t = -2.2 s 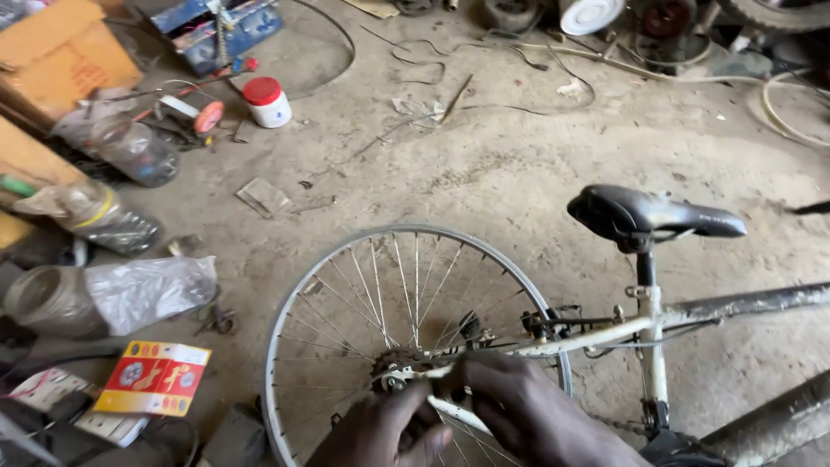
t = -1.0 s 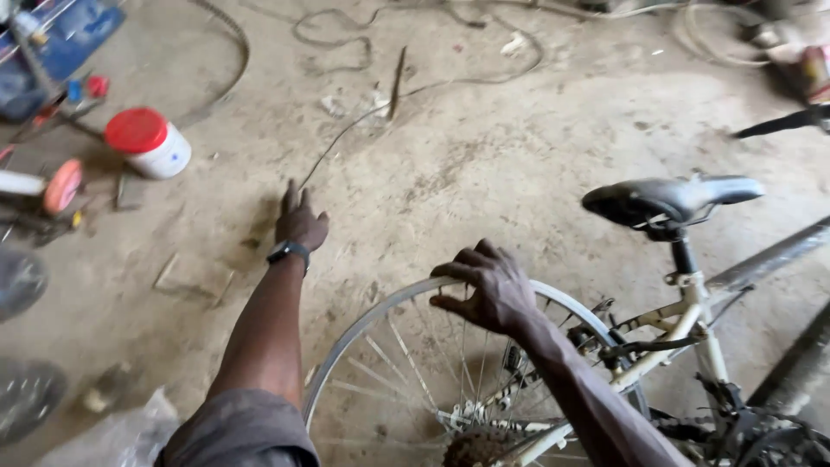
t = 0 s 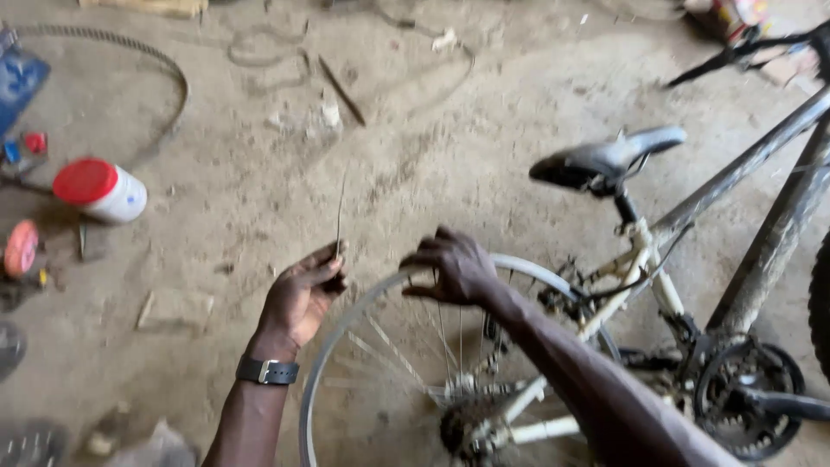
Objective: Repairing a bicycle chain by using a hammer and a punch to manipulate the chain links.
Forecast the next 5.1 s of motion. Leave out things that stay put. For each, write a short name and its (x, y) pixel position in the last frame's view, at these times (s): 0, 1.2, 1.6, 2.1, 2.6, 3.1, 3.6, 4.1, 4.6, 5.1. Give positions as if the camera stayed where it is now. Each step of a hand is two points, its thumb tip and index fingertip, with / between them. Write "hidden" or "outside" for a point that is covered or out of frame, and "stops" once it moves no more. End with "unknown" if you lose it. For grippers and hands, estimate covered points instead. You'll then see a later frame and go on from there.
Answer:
long thin wire: (341, 208) (372, 386) (473, 321) (480, 362) (486, 372) (505, 359) (514, 367) (510, 354) (506, 347) (502, 352)
rear derailleur: hidden (402, 448) (378, 441) (374, 440) (381, 426) (374, 417) (375, 416) (377, 417) (382, 416) (372, 410)
left hand: (339, 264)/(341, 247) outside outside (422, 454)/outside (426, 465)/outside outside/(408, 457) (405, 459)/(409, 452) (408, 452)/(416, 458) (406, 450)/(415, 461) (387, 442)/(388, 445)
right hand: (404, 291)/(408, 269) (425, 387)/(412, 387) (531, 361)/(510, 352) (499, 413)/(487, 406) (466, 424)/(460, 420) (481, 407)/(474, 406) (482, 399)/(477, 397) (480, 385)/(473, 383) (477, 380)/(469, 379) (455, 379)/(446, 379)

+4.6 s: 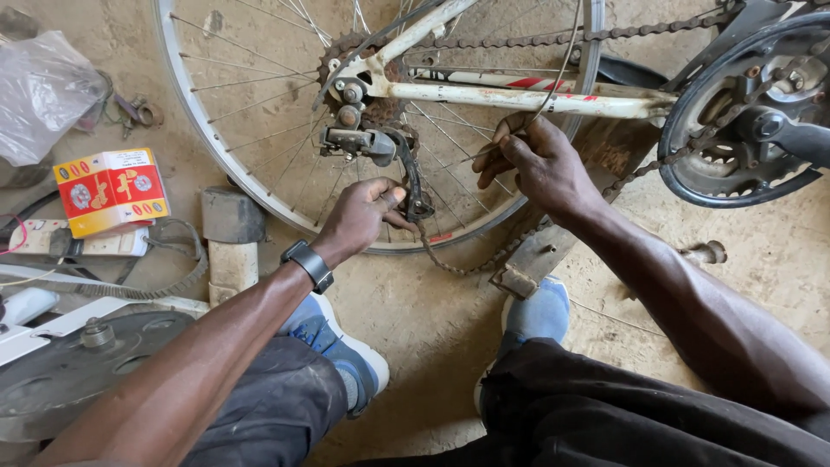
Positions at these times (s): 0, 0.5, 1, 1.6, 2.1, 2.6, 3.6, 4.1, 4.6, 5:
long thin wire: (560, 75) (545, 74) (499, 105) (501, 86) (534, 95) (551, 76) (563, 46) (673, 108) (584, 64) outside
rear derailleur: (379, 148) (377, 148) (378, 159) (376, 158) (383, 164) (386, 165) (385, 176) (380, 172) (382, 166) (390, 162)
left hand: (397, 191)/(403, 205) (383, 182)/(388, 190) (388, 199)/(394, 201) (396, 182)/(400, 188) (427, 221)/(429, 216) (446, 208)/(454, 205) (442, 184)/(455, 186) (436, 184)/(446, 185) (434, 186)/(440, 190) (449, 188)/(460, 188)
right hand: (504, 140)/(494, 135) (477, 134)/(466, 130) (444, 189)/(455, 198) (403, 210)/(395, 205) (441, 205)/(446, 206) (447, 206)/(447, 208) (552, 88)/(571, 66) (623, 129)/(633, 112) (531, 147)/(538, 138) (517, 136)/(510, 96)

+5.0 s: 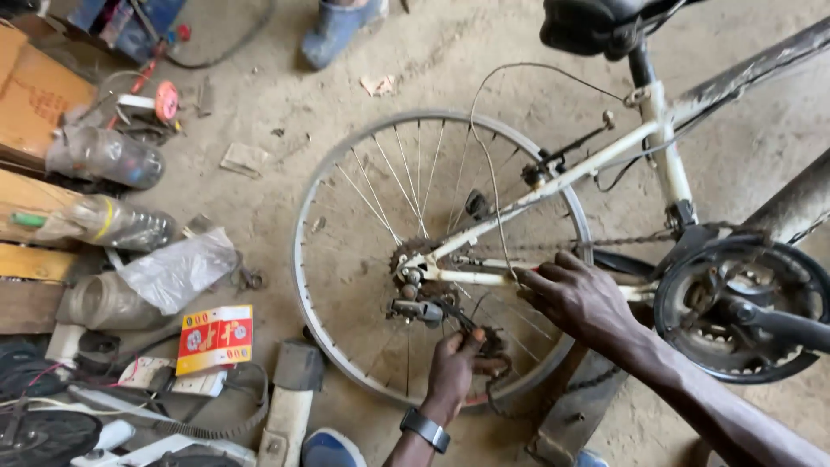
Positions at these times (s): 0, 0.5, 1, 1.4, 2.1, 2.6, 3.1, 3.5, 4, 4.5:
long thin wire: (494, 182) (481, 174) (499, 283) (497, 277) (441, 325) (443, 323) (448, 321) (446, 327) (445, 321) (445, 317)
rear derailleur: (434, 313) (428, 321) (423, 325) (426, 320) (425, 324) (426, 328) (433, 324) (433, 324) (433, 320) (430, 318)
left hand: (480, 335)/(489, 336) (475, 342)/(481, 347) (470, 343)/(471, 343) (472, 332)/(483, 335) (474, 329)/(484, 345) (474, 329)/(491, 343) (483, 321)/(494, 344) (485, 320)/(496, 336) (484, 319)/(489, 337) (484, 315)/(485, 330)
right hand: (525, 296)/(517, 269) (533, 309)/(537, 306) (521, 286)/(538, 281) (510, 315)/(501, 299) (506, 338)/(502, 330) (487, 321)/(490, 321) (494, 331)/(490, 321) (499, 363)/(488, 332) (496, 354)/(491, 337) (493, 320)/(494, 300)

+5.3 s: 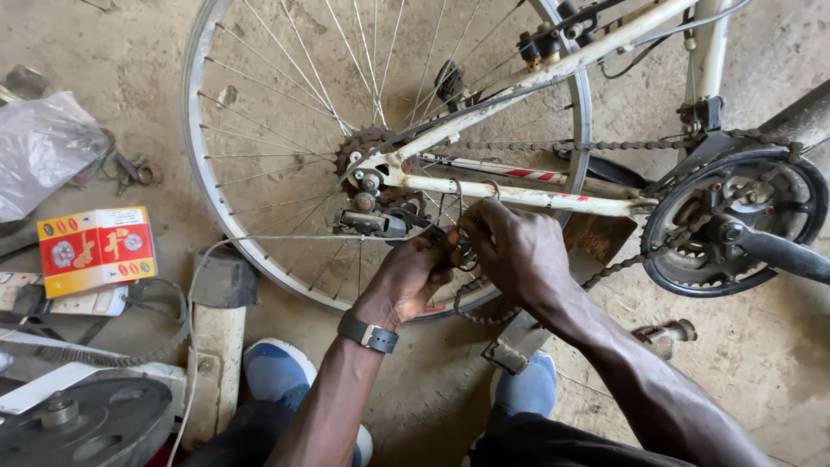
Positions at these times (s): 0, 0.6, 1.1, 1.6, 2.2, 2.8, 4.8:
long thin wire: (402, 237) (402, 234) (405, 227) (394, 231) (400, 224) (410, 222) hidden
left hand: (456, 237)/(442, 247) (453, 246)/(450, 255) (444, 245)/(448, 260) (439, 246)/(455, 246) (432, 239)/(451, 237) (425, 244)/(437, 230) unknown
right hand: (469, 227)/(473, 220) (470, 231)/(476, 227) (463, 231)/(467, 221) (463, 221)/(468, 218) (448, 267)/(453, 268) (449, 258)/(459, 249) unknown

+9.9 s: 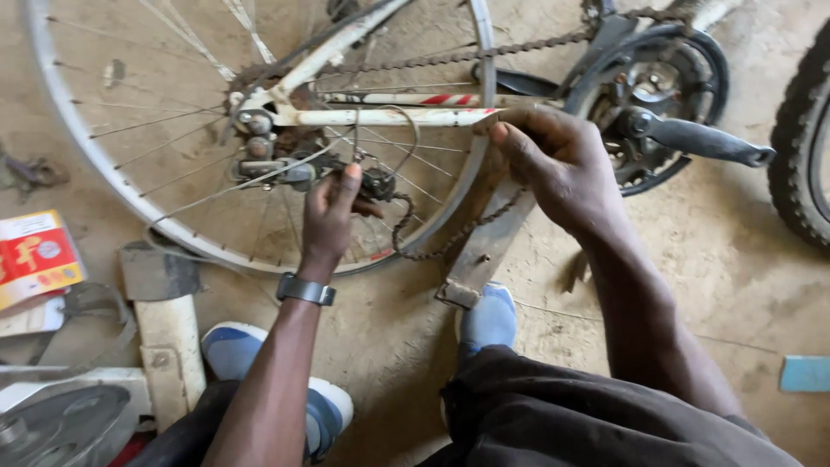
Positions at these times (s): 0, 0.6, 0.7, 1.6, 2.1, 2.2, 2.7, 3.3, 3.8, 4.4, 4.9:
rusty bicycle chain: (480, 223) (476, 223) (474, 225) (522, 249) (516, 250) (515, 251) (509, 247) (524, 252) (554, 219) (526, 253) (526, 253)
claw hammer: (577, 272) (577, 272) (577, 272) (577, 272) (577, 272) (577, 272) (577, 272) (577, 272) (577, 272) (605, 315) (599, 319)
left hand: (350, 171)/(364, 189) (413, 240)/(388, 260) (418, 240)/(402, 256) (452, 275)/(443, 273) (456, 278)/(444, 275) (460, 278)/(445, 274) (459, 274)/(434, 271) (480, 274)/(457, 263) (562, 291)/(570, 285) (534, 256)/(537, 249) (472, 253)/(481, 247)
right hand: (497, 134)/(485, 131) (511, 225)/(508, 225) (504, 222)/(504, 221) (543, 231)/(535, 248) (541, 233)/(534, 249) (542, 234)/(534, 248) (514, 261)/(515, 250) (563, 270)/(554, 257) (570, 284)/(555, 253) (594, 321)/(607, 313) (515, 283)/(533, 266)

